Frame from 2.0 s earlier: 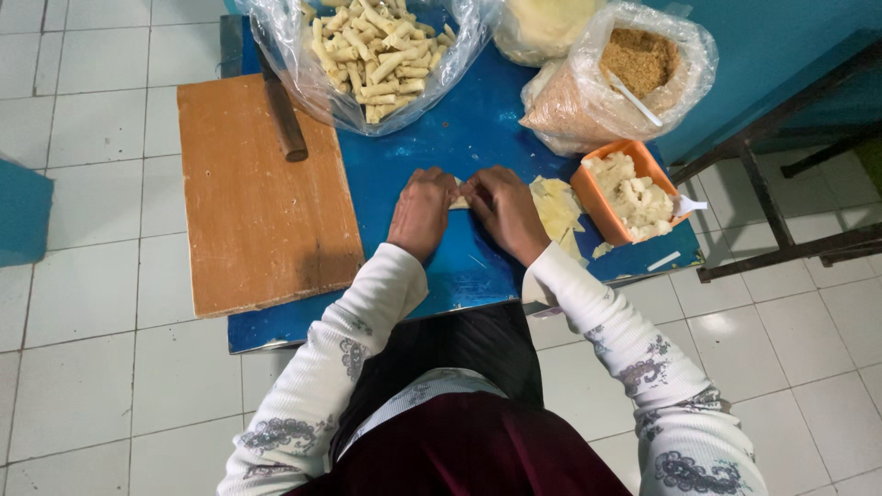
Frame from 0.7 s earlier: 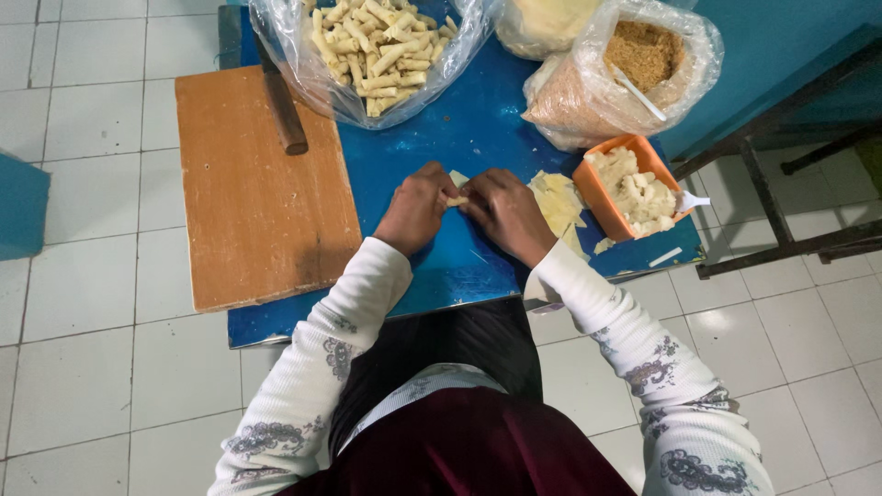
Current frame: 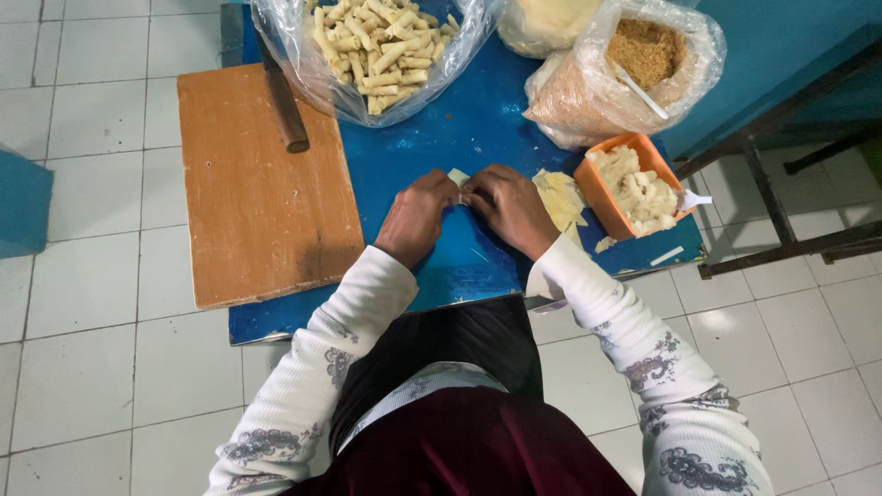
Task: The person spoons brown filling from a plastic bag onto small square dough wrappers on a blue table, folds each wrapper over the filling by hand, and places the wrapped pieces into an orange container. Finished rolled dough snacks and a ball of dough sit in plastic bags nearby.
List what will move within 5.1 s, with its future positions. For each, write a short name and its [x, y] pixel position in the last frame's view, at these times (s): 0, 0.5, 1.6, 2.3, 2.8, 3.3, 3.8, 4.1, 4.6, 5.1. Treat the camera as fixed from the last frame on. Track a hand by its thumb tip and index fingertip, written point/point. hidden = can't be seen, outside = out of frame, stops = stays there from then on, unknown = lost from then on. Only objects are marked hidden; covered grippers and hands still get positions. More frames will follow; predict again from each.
small rolled dough wrapper: [459, 192] [460, 189] [459, 192] [457, 191] [456, 191] [459, 193] [456, 189] [454, 181] [453, 172] [427, 158]
left hand: [447, 196]/[459, 191] [446, 204]/[467, 184] [458, 188]/[462, 175] [449, 195]/[466, 180] [447, 205]/[458, 196] [455, 180]/[453, 182] [439, 199]/[452, 182] [445, 221]/[455, 199] [446, 221]/[458, 198] [430, 183]/[414, 149]
right hand: [457, 193]/[461, 184] [455, 187]/[459, 182] [460, 189]/[459, 183] [458, 188]/[460, 181] [454, 186]/[457, 181] [454, 188]/[456, 177] [461, 190]/[455, 181] [469, 190]/[450, 161] [443, 172]/[419, 125] [423, 151]/[412, 127]

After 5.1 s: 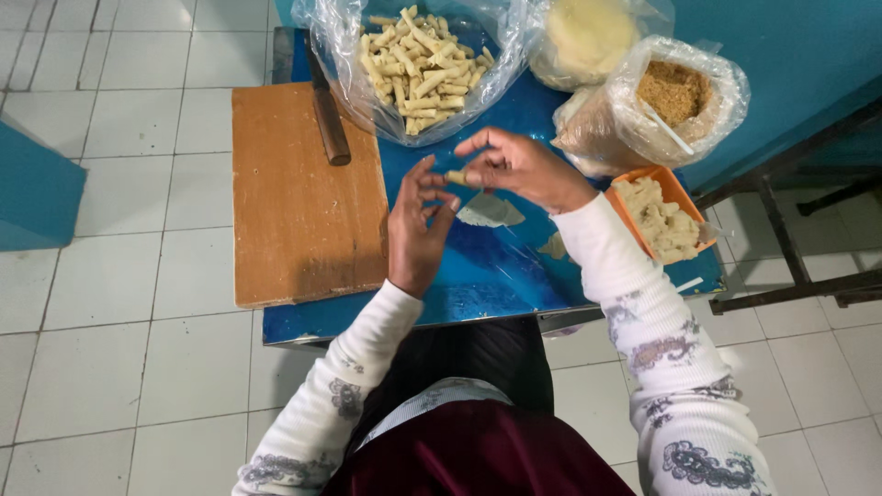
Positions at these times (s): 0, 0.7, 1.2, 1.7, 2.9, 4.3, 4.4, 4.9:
small rolled dough wrapper: [458, 178] [461, 200] hidden hidden hidden hidden hidden hidden
pale square dough wrapper: [489, 211] [489, 211] [489, 211] [489, 211] [475, 254] stops
white plastic filling spoon: [664, 128] [664, 128] [664, 128] [657, 127] [688, 129] [494, 250] [488, 256] [493, 260]
left hand: [457, 202]/[444, 168] [458, 206]/[447, 186] [461, 194]/[452, 177] [460, 195]/[460, 183] [448, 259]/[452, 224] [438, 266]/[430, 224] stops
right hand: [455, 171]/[445, 148] [462, 182]/[453, 181] [609, 75]/[597, 52] [695, 146]/[694, 137] [718, 135]/[712, 129] [536, 258]/[528, 254] [530, 265]/[524, 257] [541, 276]/[532, 264]

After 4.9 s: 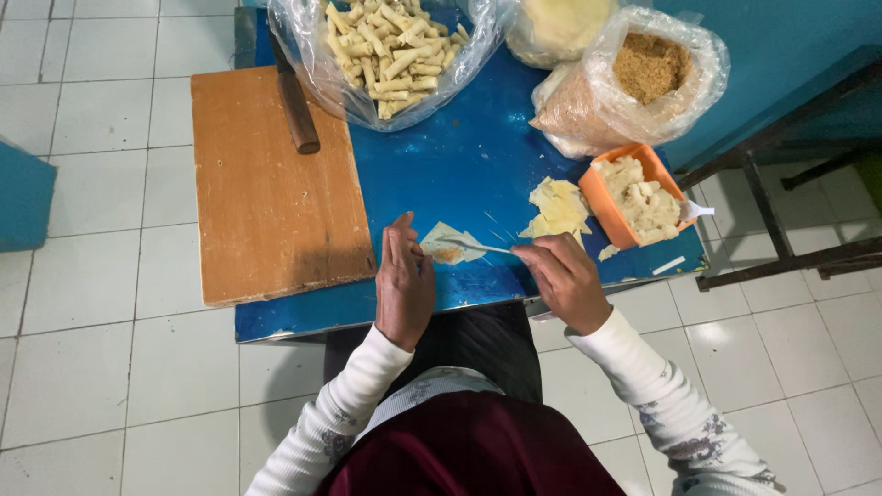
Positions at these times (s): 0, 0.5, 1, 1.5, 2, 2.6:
white plastic filling spoon: [475, 247] [657, 85] [648, 93] stops
left hand: [421, 255]/[410, 212] [430, 242]/[432, 213] [450, 268]/[442, 228] [450, 269]/[442, 232] [454, 271]/[445, 235] [449, 252]/[445, 247]
right hand: [525, 261]/[515, 249] [686, 100]/[685, 85] [483, 253]/[489, 242] [479, 247]/[486, 239] [474, 247]/[476, 241] [461, 242]/[465, 238]

